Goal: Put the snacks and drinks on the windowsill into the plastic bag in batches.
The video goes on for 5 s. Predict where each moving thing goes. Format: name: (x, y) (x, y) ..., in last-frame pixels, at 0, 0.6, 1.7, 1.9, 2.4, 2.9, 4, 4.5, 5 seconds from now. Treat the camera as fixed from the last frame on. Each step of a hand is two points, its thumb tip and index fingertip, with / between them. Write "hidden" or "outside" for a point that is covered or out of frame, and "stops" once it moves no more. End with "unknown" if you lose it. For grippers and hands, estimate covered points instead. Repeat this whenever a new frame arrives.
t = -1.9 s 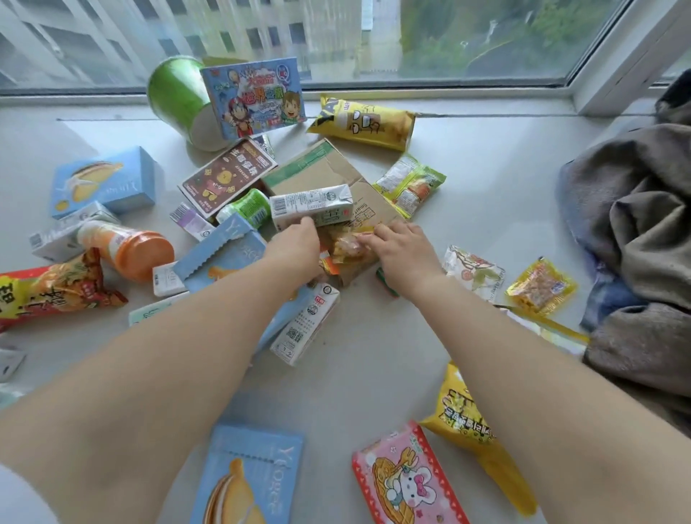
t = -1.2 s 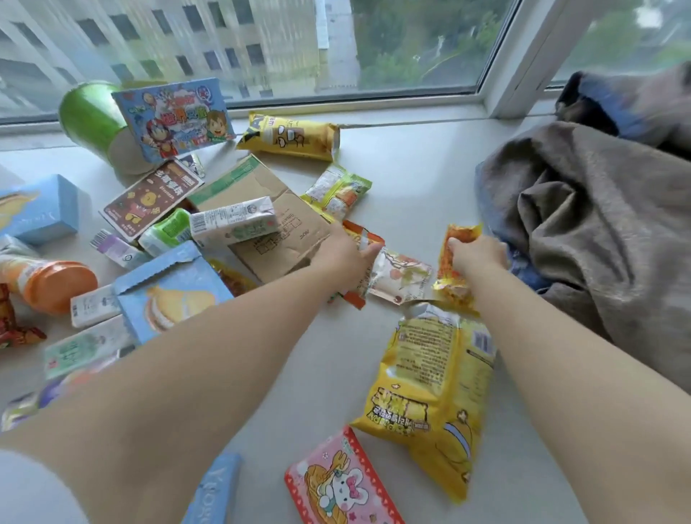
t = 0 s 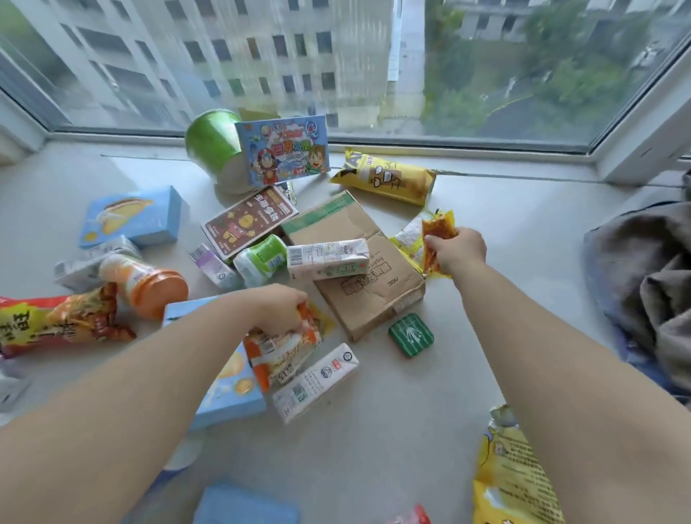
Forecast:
orange and white snack packets: (281, 348) (294, 342) (163, 248) (166, 218) (190, 207) (200, 228) (204, 240) (8, 308) outside
yellow-orange snack packets: (437, 240) (407, 243) (313, 214) (278, 207) (267, 221) (246, 204) (279, 219) (127, 332) outside
green and white snack packet: (413, 238) (428, 226) hidden hidden hidden hidden hidden hidden hidden
blue cartoon snack box: (283, 150) (283, 150) (283, 150) (283, 150) (283, 150) (283, 158) (338, 183) stops
blue Yuogee biscuit box with torn flap: (216, 362) (214, 313) (195, 319) stops
left hand: (314, 320)/(301, 305) (316, 314)/(305, 304) (161, 203)/(151, 212) (155, 177)/(150, 186) (182, 175)/(177, 184) (196, 199)/(190, 205) (202, 210)/(195, 216) (6, 255)/outside outside
right hand: (427, 234)/(434, 235) (413, 253)/(417, 228) (297, 214)/(349, 180) (263, 204)/(296, 174) (250, 227)/(264, 212) (234, 205)/(236, 191) (262, 214)/(279, 190) (114, 302)/(159, 284) outside

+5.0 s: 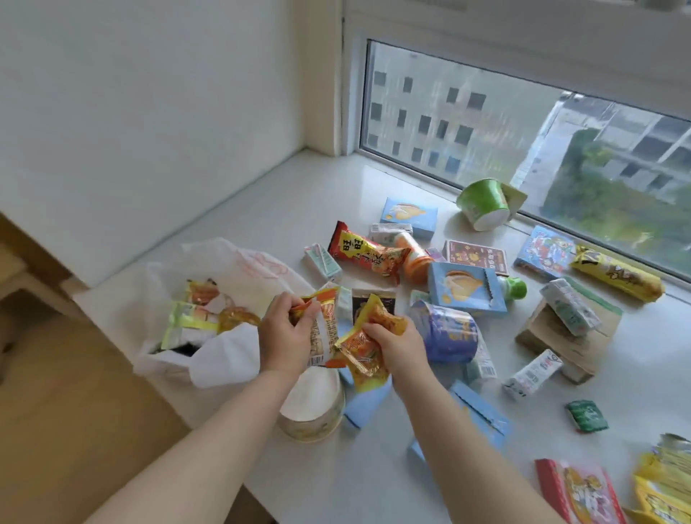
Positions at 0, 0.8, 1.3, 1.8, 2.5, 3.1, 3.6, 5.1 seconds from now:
orange and white snack packets: (323, 326) (201, 324) (216, 309) stops
yellow-orange snack packets: (368, 344) (252, 337) (260, 302) stops
white plastic bag: (216, 313) (216, 313) (287, 342) (261, 337) (249, 327) stops
white and green milk carton: (322, 260) (322, 260) (322, 260) (322, 260) (326, 264) (333, 234) (215, 234) (206, 319)
white and green milk carton: (344, 301) (344, 301) (344, 301) (344, 301) (336, 293) (360, 274) (260, 268) (269, 330)
blue Yuogee biscuit box: (367, 402) (367, 402) (367, 402) (367, 402) (367, 402) (367, 402) (367, 402) (386, 392)
left hand: (315, 300)/(304, 313) (219, 303)/(216, 299) (247, 277)/(257, 242) (278, 268)/(277, 276) (312, 267)/(332, 251) (333, 240)/(324, 230) (223, 254)/(210, 231) (318, 435)/(350, 370)
right hand: (358, 325)/(372, 318) (253, 332)/(265, 319) (291, 276)/(298, 259) (290, 313)/(306, 307) (338, 293)/(350, 284) (348, 271)/(361, 278) (243, 279)/(263, 261) (373, 415)/(399, 419)

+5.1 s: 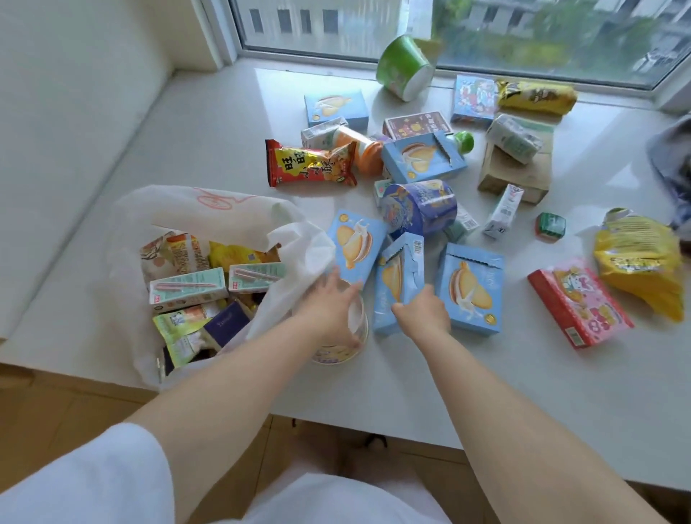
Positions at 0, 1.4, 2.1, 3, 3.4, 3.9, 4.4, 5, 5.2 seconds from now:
white plastic bag: (216, 276) (216, 276) (216, 276) (241, 284) (244, 254) (252, 285) stops
yellow instant noodle cup: (338, 330) (165, 280) (204, 247) (207, 234) stops
blue Yuogee biscuit box: (399, 281) (258, 247) (241, 224) (246, 220) stops
left hand: (361, 344)/(361, 276) (148, 283)/(144, 207) (210, 248)/(191, 194) (79, 200)/(88, 219) (44, 153)/(52, 168) (161, 133)/(156, 120) (285, 113)/(283, 103) (319, 184)/(322, 158) (315, 180)/(312, 164)
right hand: (399, 304)/(421, 297) (274, 236)/(268, 217) (254, 246)/(261, 211) (308, 227)/(324, 227) (309, 196)/(326, 199) (280, 141)/(280, 139) (364, 141)/(359, 145) (346, 140)/(362, 136) (342, 148)/(359, 140)

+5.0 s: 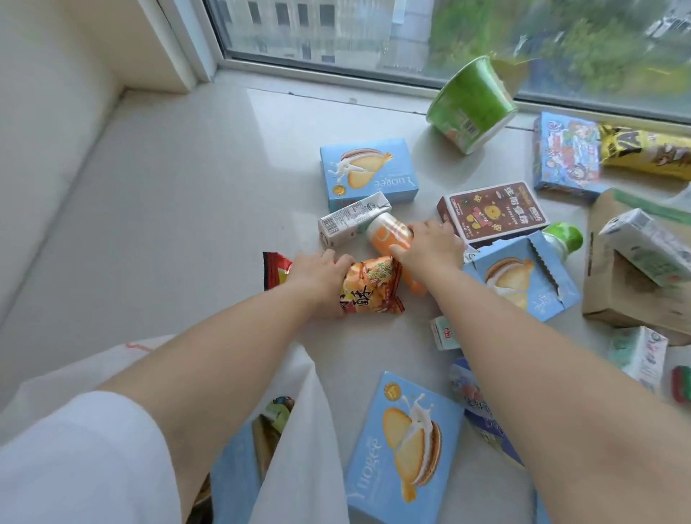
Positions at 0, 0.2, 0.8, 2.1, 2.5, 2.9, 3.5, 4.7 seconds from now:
red and yellow rice cracker bag: (335, 284) (328, 291) (314, 253) (330, 225) (108, 334) outside (235, 521) outside
white and green milk carton: (354, 218) (354, 218) (354, 218) (293, 166) outside outside (191, 510) hidden
orange drink cup: (395, 246) (395, 250) (426, 277) (419, 254) (343, 451) outside outside outside
purple and white drink carton: (451, 245) (451, 245) (456, 242) hidden hidden hidden outside outside
left hand: (348, 311)/(351, 259) (343, 307)/(336, 272) (333, 267)/(315, 243) (359, 213)/(328, 197) (42, 455)/(82, 298) outside outside outside
right hand: (391, 241)/(413, 226) (384, 253)/(408, 232) (404, 275)/(452, 252) (400, 238)/(415, 225) (304, 471)/(308, 363) outside outside outside

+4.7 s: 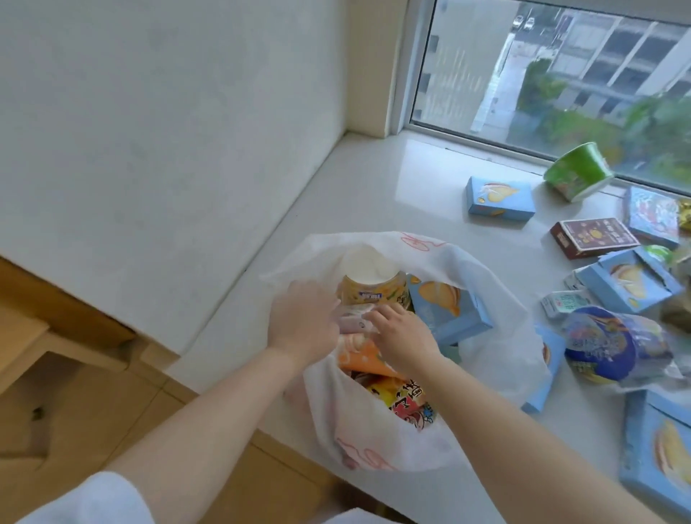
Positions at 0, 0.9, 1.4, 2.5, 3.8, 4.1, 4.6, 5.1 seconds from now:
orange drink cup: (365, 353) (394, 351) (394, 351) (394, 351) (394, 351) (394, 351) hidden hidden
purple and white drink carton: (354, 321) (405, 321) hidden hidden hidden hidden hidden hidden
dark blue instant noodle cup: (618, 346) (618, 346) (635, 352) (610, 338) (427, 284) (440, 303) (400, 342) (409, 355)
white and green milk carton: hidden outside (674, 345) outside (483, 306) (474, 336) (449, 328) (425, 337)
left hand: (328, 325)/(329, 309) (613, 331)/(610, 308) (655, 374)/(665, 333) (638, 356)/(614, 303) (448, 306)/(399, 253) (442, 333)/(420, 271) (403, 360)/(411, 292) (422, 379)/(412, 309)
right hand: (371, 328)/(362, 309) (673, 379)/(650, 366) (676, 370)/(663, 347) (684, 348)/outside (477, 297)/(489, 313) (463, 323)/(475, 340) (445, 323)/(461, 330) (437, 344)/(436, 326)

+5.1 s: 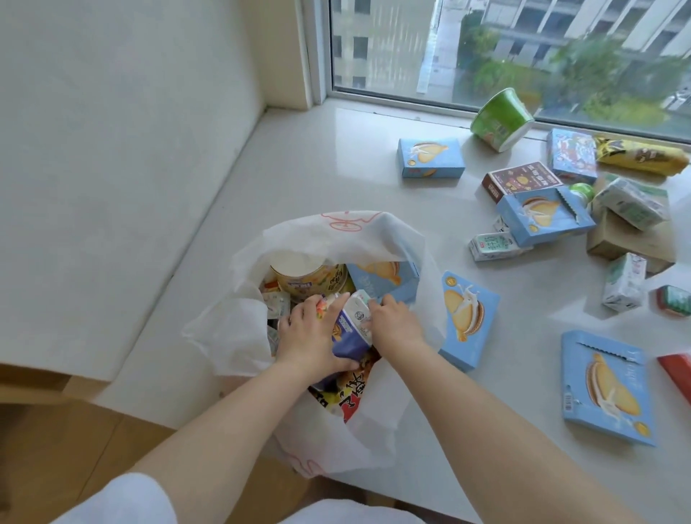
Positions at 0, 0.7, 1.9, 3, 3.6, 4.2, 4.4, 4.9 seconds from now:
dark blue instant noodle cup: (343, 335) (328, 343) stops
blue Yuogee biscuit box with torn flap: (545, 214) (545, 214) (537, 210) (479, 219) (305, 284) (336, 274) (327, 274) (325, 269)
white and green milk carton: (631, 202) (631, 202) (621, 194) (559, 263) (400, 274) (395, 271) (391, 274) (336, 289)
left hand: (361, 356)/(343, 288) (538, 304)/(526, 268) (535, 239)/(538, 207) (482, 234)/(464, 230) (290, 313)/(274, 269) (321, 276)/(321, 241) (307, 269)/(301, 235) (299, 258)/(301, 251)
right hand: (374, 318)/(373, 300) (570, 313)/(565, 291) (630, 207)/(633, 184) (558, 252)/(561, 254) (392, 269)/(406, 265) (388, 272)/(401, 265) (383, 271)/(397, 267) (342, 289)/(342, 260)

